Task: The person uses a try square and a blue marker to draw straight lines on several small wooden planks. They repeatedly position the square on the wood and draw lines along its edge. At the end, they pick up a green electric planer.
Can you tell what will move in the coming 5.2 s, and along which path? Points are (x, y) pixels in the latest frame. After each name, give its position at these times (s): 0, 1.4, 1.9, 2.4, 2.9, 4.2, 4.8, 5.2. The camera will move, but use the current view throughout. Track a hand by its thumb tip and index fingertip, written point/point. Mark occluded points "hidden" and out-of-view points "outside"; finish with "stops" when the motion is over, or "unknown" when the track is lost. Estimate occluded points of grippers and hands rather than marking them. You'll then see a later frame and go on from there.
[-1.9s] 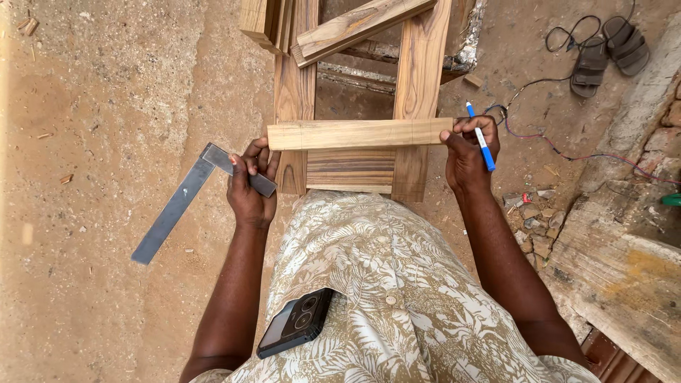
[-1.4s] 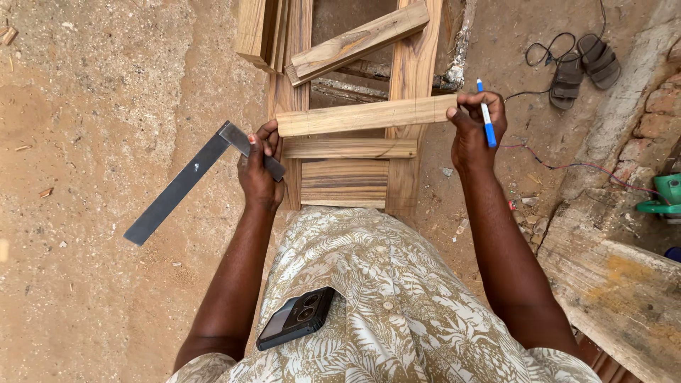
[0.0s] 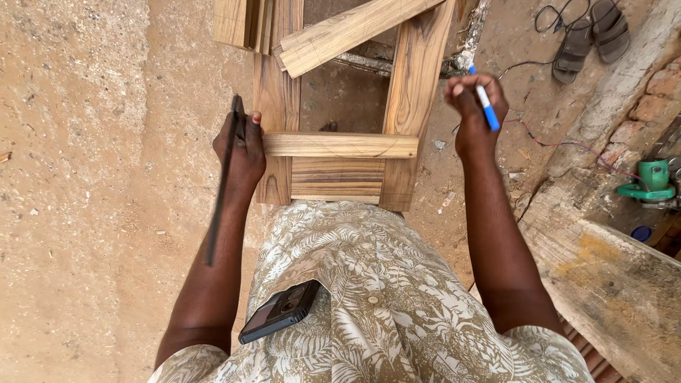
metal try square: (226, 165) (392, 154) (407, 157) (433, 151) (433, 146) (434, 145) (428, 146) (419, 148)
blue and white marker: (484, 100) (472, 224) (475, 197) (481, 173) (476, 169) (460, 171) (455, 167) (453, 167)
short pale wooden plank: (338, 145) (369, 146) (378, 142) (383, 134) (385, 128) (385, 130) (383, 132) (380, 135)
left hand: (258, 115)/(259, 124) (375, 127)/(377, 107) (392, 133)/(393, 113) (412, 143)/(416, 123) (415, 145)/(415, 125) (414, 144)/(417, 123) (407, 145)/(410, 124) (399, 145)/(402, 124)
right hand: (461, 86)/(464, 84) (459, 216)/(460, 206) (467, 185)/(460, 177) (470, 161)/(464, 157) (463, 159)/(459, 156) (447, 163)/(449, 155) (440, 160)/(443, 148) (439, 160)/(442, 148)

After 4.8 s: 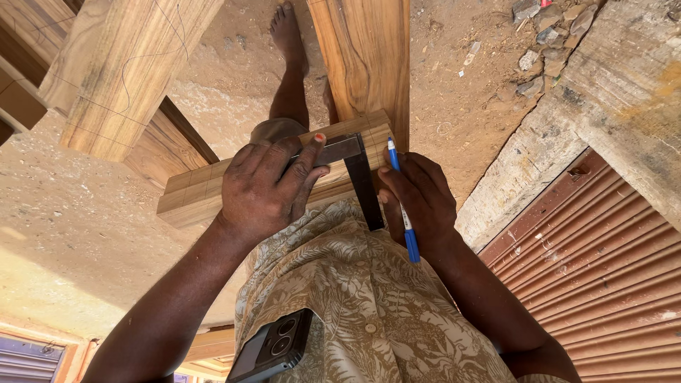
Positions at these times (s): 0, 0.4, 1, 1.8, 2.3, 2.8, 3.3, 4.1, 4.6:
metal try square: (358, 170) (344, 175) (344, 172) (344, 170) (341, 176) (345, 189) (295, 184) (160, 203) (131, 250)
blue and white marker: (403, 202) (400, 201) (397, 198) (399, 213) (419, 232) (399, 221) (455, 217) (395, 134) (403, 135)
short pale wooden plank: (277, 172) (277, 175) (275, 173) (278, 170) (272, 178) (275, 192) (289, 192) (284, 171) (256, 157)
left hand: (325, 173)/(318, 140) (313, 175)/(305, 144) (315, 171)/(307, 141) (314, 169)/(304, 137) (308, 173)/(299, 139) (310, 178)/(301, 147) (249, 195)/(222, 177) (171, 204)/(179, 194) (150, 202)/(165, 181)
right hand: (382, 185)/(384, 167) (381, 184)/(383, 167) (376, 182)/(384, 156) (376, 195)/(377, 172) (396, 214)/(394, 199) (384, 197)/(382, 191) (439, 198)/(440, 181) (376, 131)/(384, 126) (369, 132)/(385, 129)

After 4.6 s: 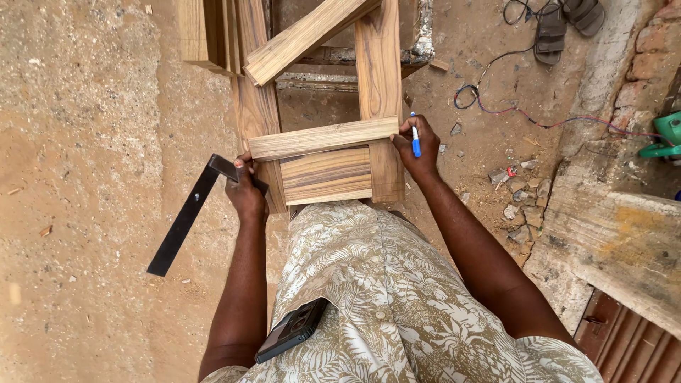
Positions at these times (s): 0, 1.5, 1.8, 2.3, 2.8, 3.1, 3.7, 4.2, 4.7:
metal try square: (197, 199) (224, 199) (229, 198) (222, 196) (317, 149) (383, 141) stops
blue and white marker: (415, 136) (304, 62) (291, 66) (315, 63) (436, 149) (402, 187) (429, 180) (443, 166) (436, 150)
short pale wooden plank: (323, 138) (313, 139) (309, 139) (308, 138) (340, 134) (337, 138) (341, 132) stops
left hand: (239, 159)/(250, 158) (248, 154)/(255, 154) (248, 156)/(253, 153) (244, 153)/(248, 151) (288, 130)/(278, 123) (356, 124)/(352, 100) (371, 120)/(368, 97) (368, 118)/(367, 98) (365, 119)/(365, 99)
right hand: (394, 135)/(405, 129) (286, 66)/(280, 62) (272, 67)/(268, 62) (291, 65)/(288, 62) (413, 136)/(407, 132) (384, 188)/(394, 164) (417, 171)/(422, 159) (432, 151)/(426, 142) (422, 138)/(418, 136)

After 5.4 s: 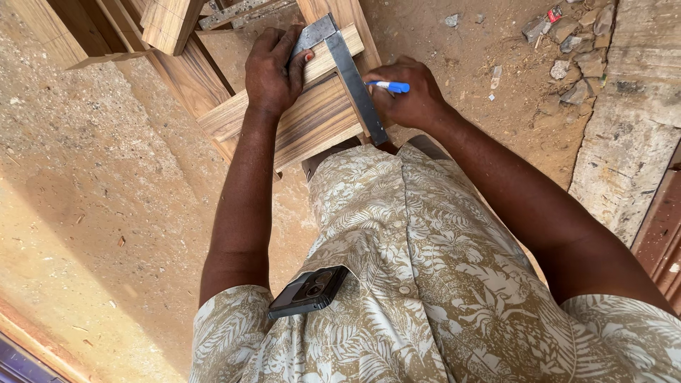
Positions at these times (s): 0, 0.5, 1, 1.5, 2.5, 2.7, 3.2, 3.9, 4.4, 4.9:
metal try square: (347, 70) (336, 73) (330, 76) (331, 77) (332, 76) (331, 76) (332, 73) (350, 36) (494, 50) (490, 31)
blue and white marker: (387, 85) (371, 68) (372, 68) (371, 71) (375, 67) (376, 37) (375, 88) (380, 70) (495, 92) (496, 73)
short pale wooden plank: (283, 82) (281, 78) (282, 80) (280, 82) (281, 81) (279, 81) (281, 82) (270, 82) (269, 66) (275, 66)
left hand: (311, 50)/(297, 24) (297, 55)/(283, 30) (296, 56)/(277, 32) (294, 57)/(280, 29) (297, 56)/(280, 30) (297, 57)/(279, 29) (298, 56)/(279, 32) (310, 35)/(298, 6) (316, 40)/(294, 4) (222, 116)/(216, 93)
right hand: (378, 88)/(364, 78) (374, 67)/(359, 41) (369, 67)/(358, 35) (370, 65)/(357, 42) (358, 53)/(353, 31) (352, 33)/(344, 29) (363, 92)/(353, 84) (360, 91)/(373, 37) (473, 100)/(493, 70) (471, 86)/(484, 56)

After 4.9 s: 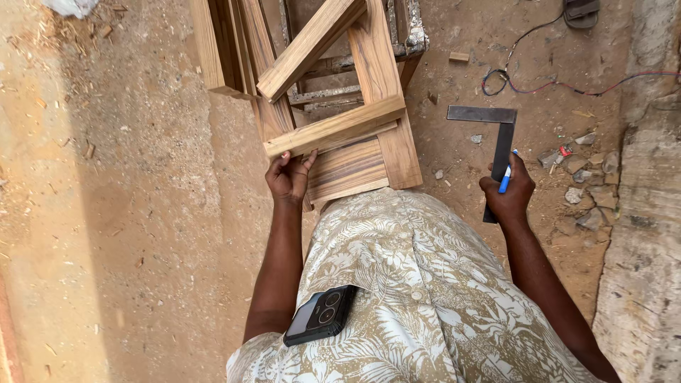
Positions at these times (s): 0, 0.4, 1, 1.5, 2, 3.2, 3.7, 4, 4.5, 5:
metal try square: (504, 140) (501, 135) (501, 138) (474, 133) (387, 136) (392, 140) stops
blue and white marker: (508, 172) (509, 167) (510, 169) (485, 163) (413, 166) (463, 182) (458, 161) (453, 156) (411, 127) (416, 135)
short pale wooden plank: (335, 128) (337, 125) (350, 141) (347, 139) (348, 145) (350, 136) (347, 136) stops
left hand: (285, 152)/(285, 136) (289, 156)/(288, 153) (301, 172)/(290, 152) (338, 152)/(320, 125) (360, 121)/(358, 102) (369, 120)/(367, 102) stops
right hand: (487, 178)/(498, 158) (488, 177)/(500, 153) (488, 178)/(499, 154) (466, 175)/(474, 148) (398, 174)/(407, 146) (452, 179)/(454, 163) (446, 148)/(438, 142) (437, 144)/(436, 138) (401, 124)/(401, 108) (407, 133)/(405, 116)

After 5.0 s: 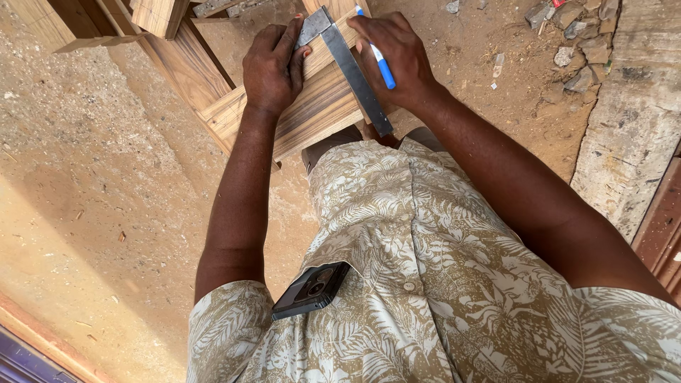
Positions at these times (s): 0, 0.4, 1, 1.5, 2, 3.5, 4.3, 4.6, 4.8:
metal try square: (346, 62) (334, 71) (332, 71) (331, 73) (331, 73) (328, 70) (256, 127) (247, 129) (250, 121)
blue and white marker: (376, 49) (363, 55) (364, 56) (364, 61) (365, 61) (381, 37) (390, 17) outside (400, 2)
short pale wooden plank: (282, 69) (284, 74) (283, 74) (281, 75) (281, 78) (285, 73) (291, 82) (294, 78) (301, 86)
left hand: (311, 46)/(300, 15) (297, 55)/(285, 27) (295, 53)/(281, 28) (297, 56)/(283, 29) (294, 56)/(282, 32) (292, 55)/(279, 30) (233, 134)/(226, 144) (219, 140)/(213, 149) (221, 131)/(215, 143)
right hand: (364, 49)/(356, 24) (371, 57)/(352, 31) (369, 60)/(352, 28) (371, 61)/(351, 29) (368, 61)/(350, 26) (382, 46)/(362, 14) (367, 42)/(364, 5) (377, 17)/outside (371, 11)/outside

